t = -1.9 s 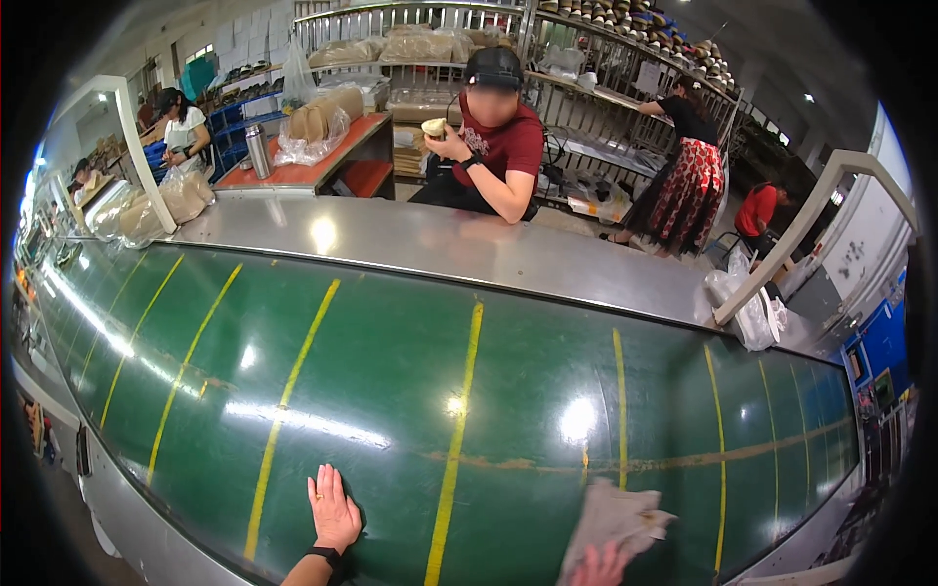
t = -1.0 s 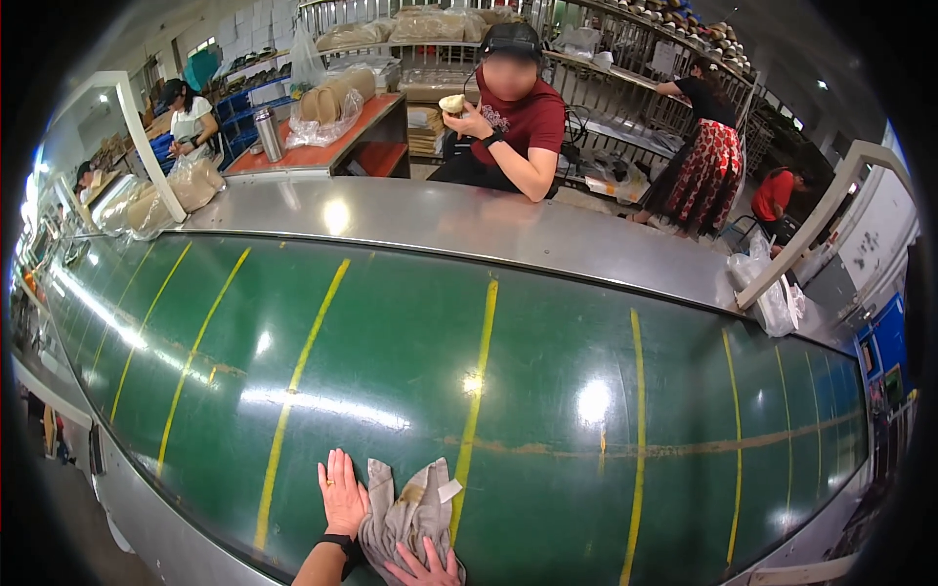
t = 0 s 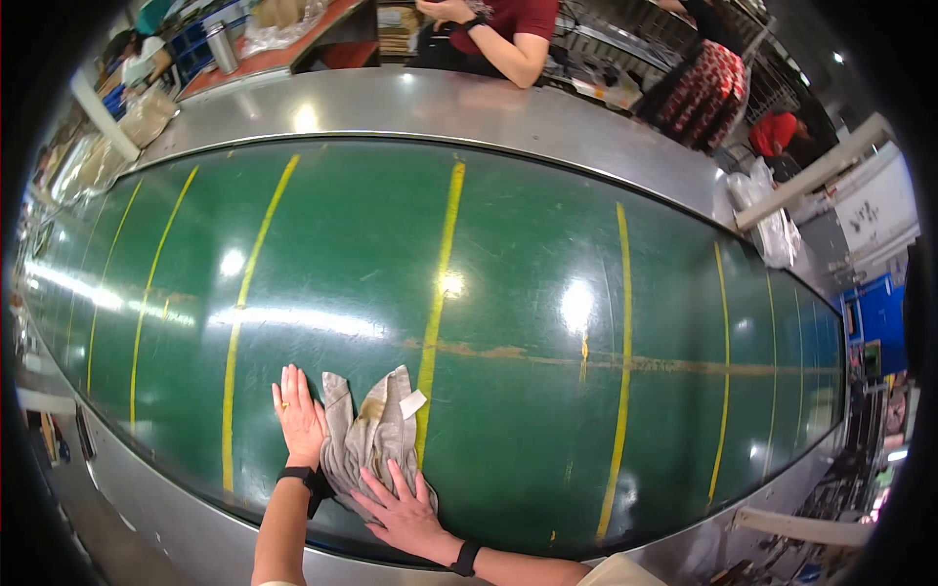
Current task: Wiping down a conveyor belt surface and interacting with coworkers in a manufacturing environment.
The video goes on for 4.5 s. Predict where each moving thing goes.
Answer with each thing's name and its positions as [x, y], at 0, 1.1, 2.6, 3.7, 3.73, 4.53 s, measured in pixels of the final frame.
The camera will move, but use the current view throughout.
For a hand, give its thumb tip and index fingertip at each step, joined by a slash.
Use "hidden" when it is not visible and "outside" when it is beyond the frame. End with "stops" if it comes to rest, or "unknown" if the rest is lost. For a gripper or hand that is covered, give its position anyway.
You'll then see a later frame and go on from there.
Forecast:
gray cleaning rag: [369, 439] [554, 334] [731, 465] [739, 331] [752, 363] [535, 454]
left hand: [315, 403]/[300, 370] [294, 292]/[287, 286] [476, 419]/[487, 384] [457, 412]/[454, 369] [456, 413]/[452, 369] [371, 546]/[362, 521]
right hand: [373, 523]/[357, 490] [563, 374]/[572, 344] [719, 453]/[733, 454] [724, 344]/[735, 338] [735, 367]/[747, 363] [504, 509]/[507, 480]

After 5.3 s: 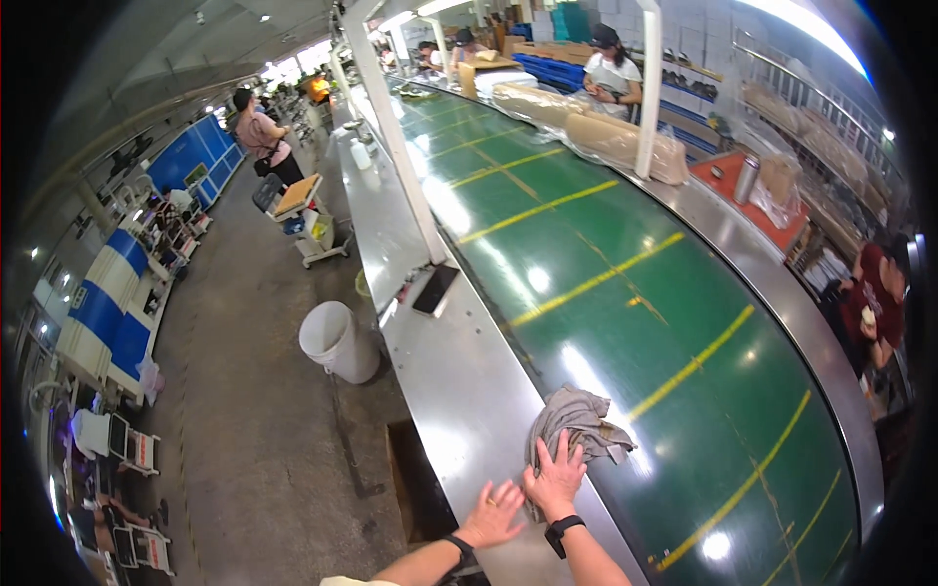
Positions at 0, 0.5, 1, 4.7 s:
gray cleaning rag: [575, 429] [559, 402] outside hidden
left hand: [523, 524]/[522, 494] [527, 518]/[526, 487] [524, 482]/[530, 458] [463, 489]/[466, 480]
right hand: [532, 470]/[541, 442] [529, 438]/[535, 411] outside unknown

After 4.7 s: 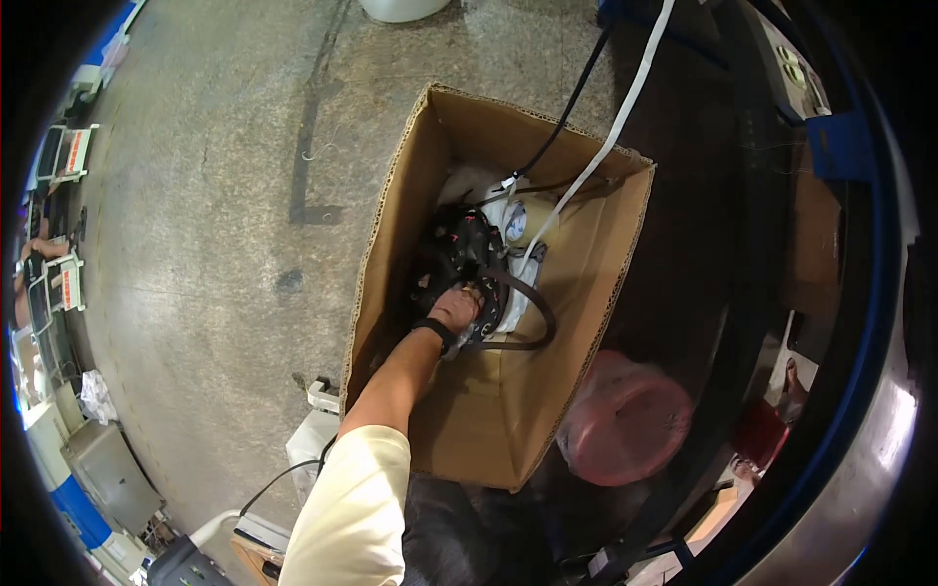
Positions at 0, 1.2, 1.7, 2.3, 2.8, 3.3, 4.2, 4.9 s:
leaf-wrapped rice dumpling: hidden [456, 339] hidden hidden hidden [801, 567] hidden hidden
left hand: [473, 293]/[485, 280] [463, 303]/[451, 272] unknown

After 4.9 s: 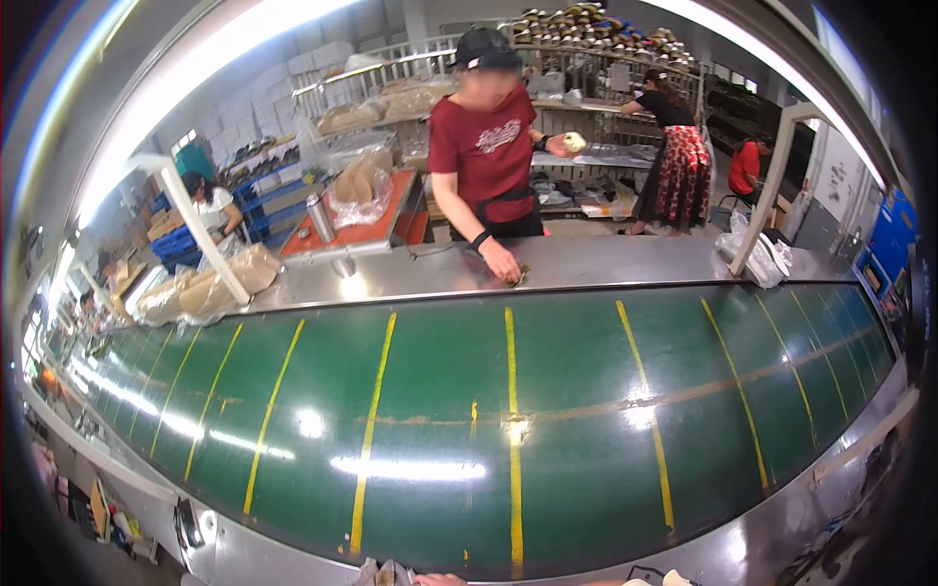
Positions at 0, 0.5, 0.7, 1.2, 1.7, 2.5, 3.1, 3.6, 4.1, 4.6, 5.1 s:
gray cleaning rag: [387, 574] [450, 533] [520, 482] [425, 438] [423, 507] outside outside [260, 574] [255, 568] outside outside
left hand: outside [443, 523]/[428, 531] [458, 498]/[453, 508] [400, 569]/[391, 562] [412, 557]/[398, 548] outside outside [279, 559]/[251, 549] [269, 547]/[246, 542] outside/[389, 582] outside
right hand: outside [482, 543]/[480, 515] [483, 538]/[479, 502] [434, 470]/[419, 449] [664, 455]/[668, 437] outside outside outside outside outside outside

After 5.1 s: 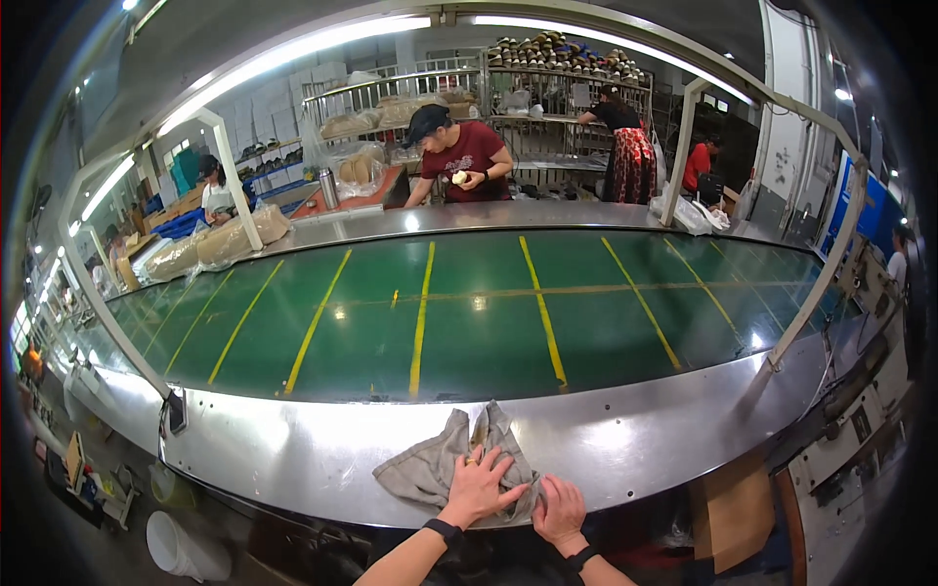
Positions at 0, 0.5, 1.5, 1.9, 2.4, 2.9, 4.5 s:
gray cleaning rag: [457, 464] [468, 473] [692, 433] [716, 421] [700, 449] [469, 491] [347, 468]
left hand: [525, 488]/[509, 459] [428, 461]/[417, 444] [336, 477]/[325, 461] [336, 477]/[327, 463] [350, 485]/[336, 463] [365, 478]/[345, 455] [365, 446]/[340, 428]
right hand: [540, 502]/[544, 481] [504, 491]/[516, 454] [682, 444]/[694, 435] [708, 425]/[721, 419] [681, 460]/[696, 451] [448, 522]/[453, 500] [492, 510]/[489, 495]

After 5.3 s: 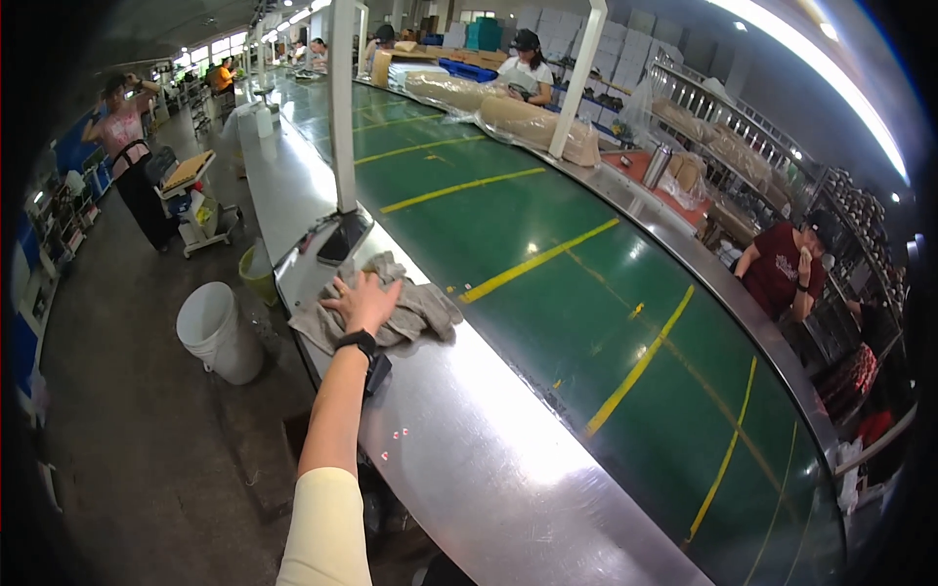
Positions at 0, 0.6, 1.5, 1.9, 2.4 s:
gray cleaning rag: [381, 308] [529, 502] [521, 543] [537, 533] outside
left hand: [401, 287]/[373, 277] [575, 501]/[562, 476] [351, 578]/[358, 565] [406, 536]/[398, 525] [524, 513]/[531, 490]
right hand: outside outside [536, 558]/[557, 518] [494, 542]/[515, 513] outside

